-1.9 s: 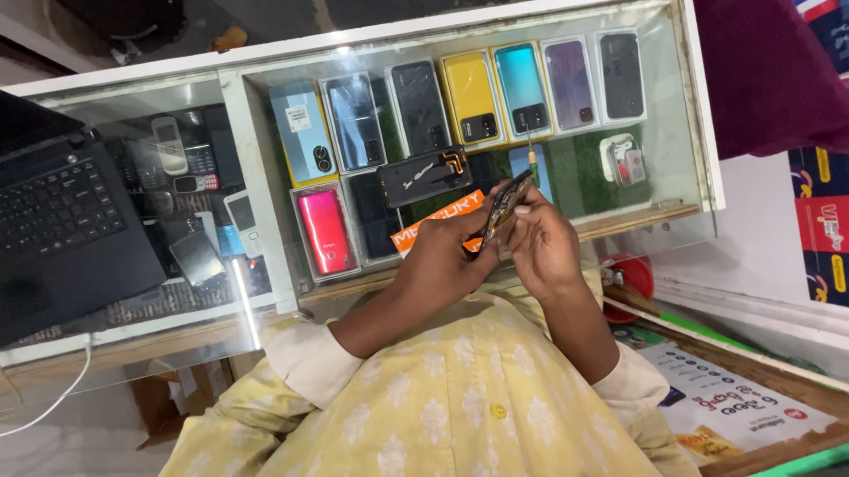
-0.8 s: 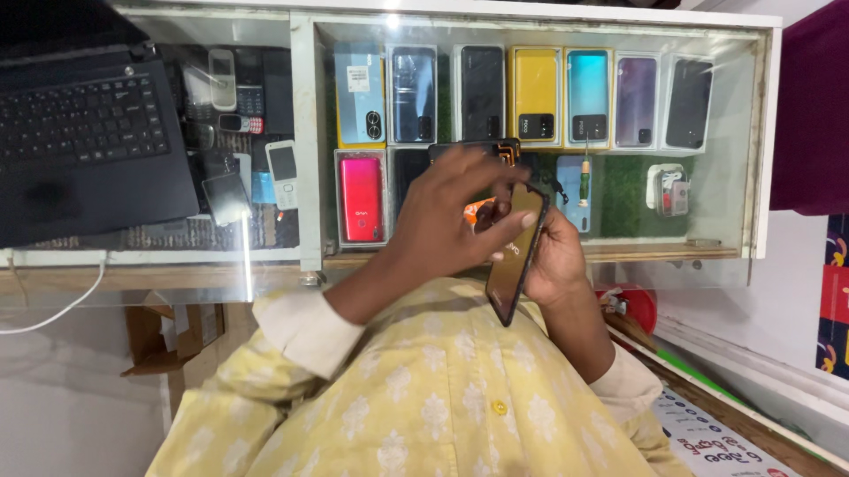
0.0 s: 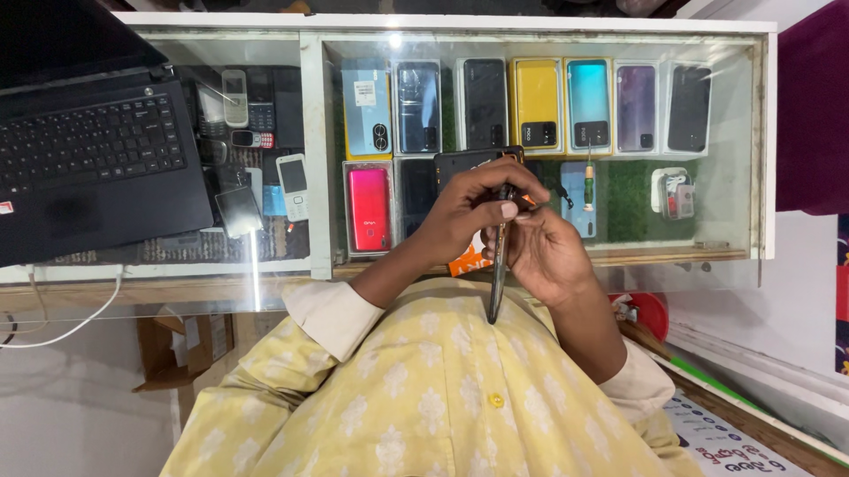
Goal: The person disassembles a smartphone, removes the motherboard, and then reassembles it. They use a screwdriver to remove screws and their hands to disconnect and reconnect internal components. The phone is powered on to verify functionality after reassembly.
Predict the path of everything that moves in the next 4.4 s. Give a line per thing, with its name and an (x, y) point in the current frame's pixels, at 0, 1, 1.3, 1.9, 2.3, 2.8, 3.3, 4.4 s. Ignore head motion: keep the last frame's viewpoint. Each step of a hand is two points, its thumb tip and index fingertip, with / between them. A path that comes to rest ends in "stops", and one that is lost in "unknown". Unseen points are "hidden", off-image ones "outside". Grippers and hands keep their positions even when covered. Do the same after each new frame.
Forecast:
left hand: (515, 205)/(539, 198) (506, 224)/(529, 183) (519, 233)/(538, 194) (516, 224)/(531, 189) (517, 224)/(532, 194) (522, 226)/(533, 205) (480, 200)/(500, 179) (485, 238)/(495, 223)
right hand: (524, 211)/(501, 202) (521, 217)/(499, 202) (523, 216)/(500, 201) (521, 212)/(497, 198) (521, 212)/(498, 196) (526, 203)/(498, 195) (519, 213)/(499, 206) (511, 277)/(498, 217)

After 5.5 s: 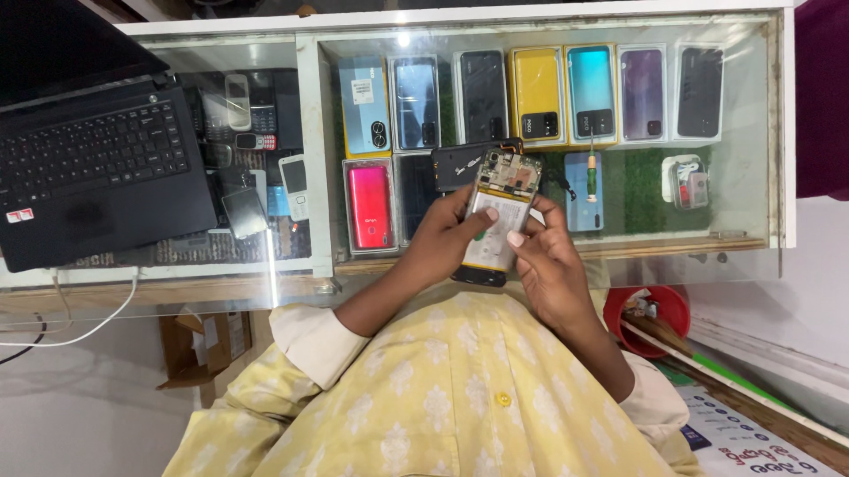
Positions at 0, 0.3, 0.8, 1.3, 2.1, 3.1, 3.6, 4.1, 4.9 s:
black smartphone with back cover removed: (497, 219) (492, 218) (492, 233) (498, 165) (498, 160) (495, 157) (533, 121) (510, 120) (521, 127)
left hand: (494, 216)/(505, 198) (487, 212)/(501, 192) (493, 210)/(499, 209) (468, 195)/(459, 146) (490, 221)/(462, 134) (507, 222)/(469, 137) (515, 186)/(519, 143) (482, 176)/(499, 129) (494, 190)/(495, 139)
right hand: (516, 236)/(524, 197) (520, 226)/(523, 208) (554, 204)/(547, 195) (540, 205)/(541, 188) (534, 224)/(518, 214) (533, 215)/(522, 216) (540, 196)/(530, 189) (551, 205)/(545, 194) (569, 197)/(557, 195)

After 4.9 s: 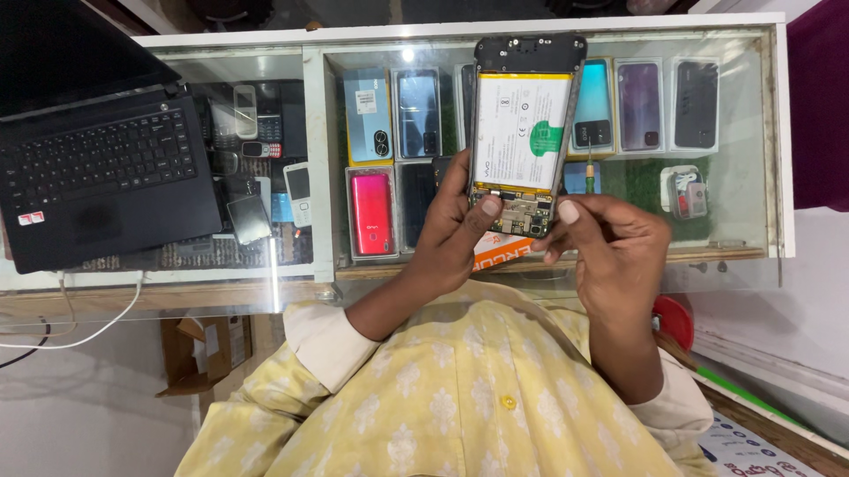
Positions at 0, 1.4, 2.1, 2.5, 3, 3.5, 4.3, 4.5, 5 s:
left hand: (495, 199)/(496, 150) (501, 204)/(502, 157) (500, 199)/(504, 155) (494, 197)/(503, 154) (497, 201)/(506, 163) (496, 205)/(506, 159) (500, 206)/(510, 170) (500, 202)/(509, 164) (504, 204)/(513, 170)
right hand: (569, 207)/(557, 204) (575, 205)/(566, 199) (552, 216)/(556, 199) (553, 219)/(557, 204) (569, 210)/(559, 211) stops

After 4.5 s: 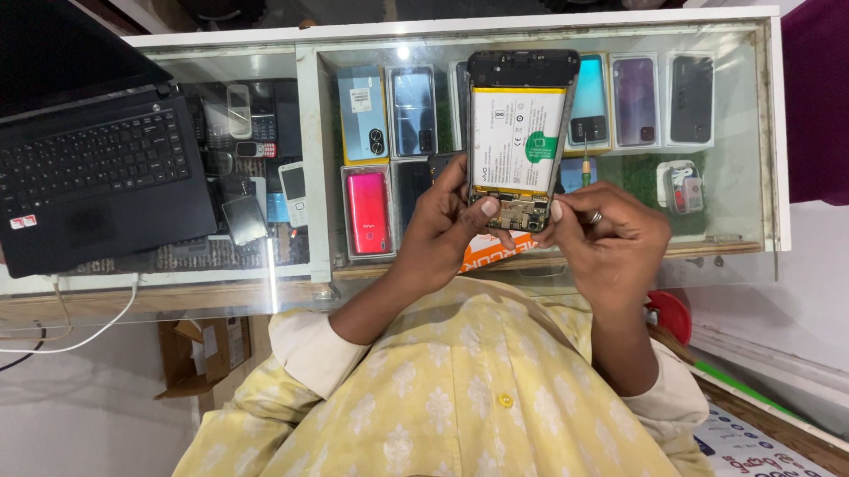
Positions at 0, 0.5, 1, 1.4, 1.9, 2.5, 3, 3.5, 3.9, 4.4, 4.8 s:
black smartphone with back cover removed: (517, 144) (521, 145) (519, 148) (514, 152) (520, 150) (517, 156) (512, 161) (482, 227) (462, 381) (460, 402) (466, 409)
left hand: (496, 199)/(505, 161) (499, 201)/(509, 166) (492, 200)/(503, 166) (489, 199)/(500, 172) (495, 204)/(499, 166) (490, 201)/(496, 169) (489, 206)/(492, 172) (480, 245)/(483, 212) (483, 323)/(495, 304) (464, 333)/(518, 322) (468, 339)/(516, 325)
right hand: (555, 203)/(557, 201) (562, 204)/(559, 205) (555, 210)/(554, 210) (550, 215)/(549, 215) (554, 211)/(553, 213) (547, 211)/(551, 214) (545, 215)/(549, 217) (548, 258)/(559, 252) (550, 329)/(561, 326) (542, 356)/(564, 344) (544, 353)/(564, 343)

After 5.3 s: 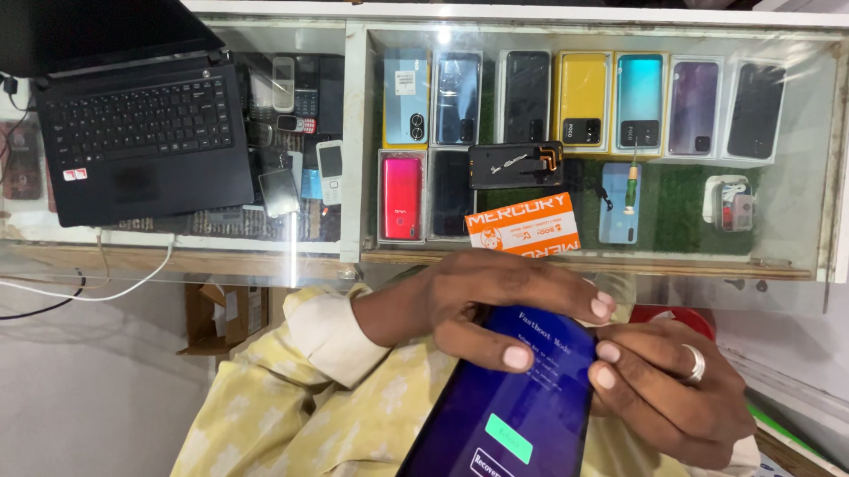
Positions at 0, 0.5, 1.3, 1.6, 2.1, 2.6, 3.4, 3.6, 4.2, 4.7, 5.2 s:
black smartphone with back cover removed: (511, 411) (566, 376) (555, 285) (551, 265) (528, 233) (523, 216) (524, 221) (522, 227) (517, 240) (517, 252) (520, 252)
left hand: (527, 355)/(578, 308) (571, 335)/(564, 337) (524, 223)/(571, 199) (485, 185)/(533, 160) (488, 184)/(527, 196) (478, 171)/(520, 176) (480, 175)/(517, 177) (478, 164)/(516, 171) (518, 166)/(526, 181) (523, 170)/(528, 182) (528, 170)/(524, 187)
right hand: (590, 362)/(609, 369) (695, 315)/(642, 265) (616, 242)/(574, 226) (605, 223)/(567, 210) (570, 225)/(565, 190) (527, 250)/(564, 178) (556, 236)/(562, 200) (553, 238)/(556, 214) (560, 238)/(552, 226) stops

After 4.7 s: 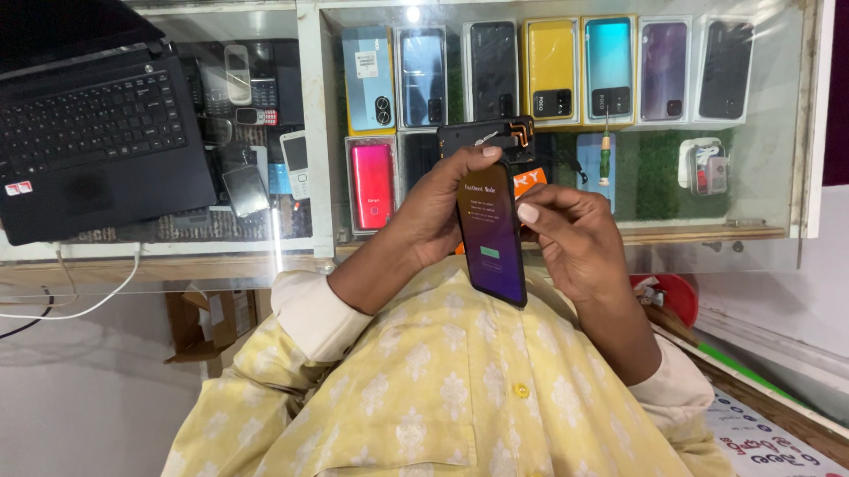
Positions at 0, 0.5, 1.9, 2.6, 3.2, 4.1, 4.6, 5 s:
black smartphone with back cover removed: (491, 233) (493, 233) (495, 235) (490, 223) (483, 211) (487, 213) stops
left hand: (490, 148)/(497, 160) (495, 148)/(493, 166) (498, 153)/(503, 166) (480, 146)/(485, 159) (457, 141)/(478, 153) (471, 140)/(465, 165) (473, 141)/(464, 168) (476, 142)/(477, 165)
right hand: (528, 210)/(523, 203) (531, 211)/(524, 210) (534, 213)/(528, 210) (531, 214)/(522, 199) (495, 234)/(496, 199) (504, 232)/(495, 204) (535, 211)/(509, 193) (533, 216)/(477, 205)

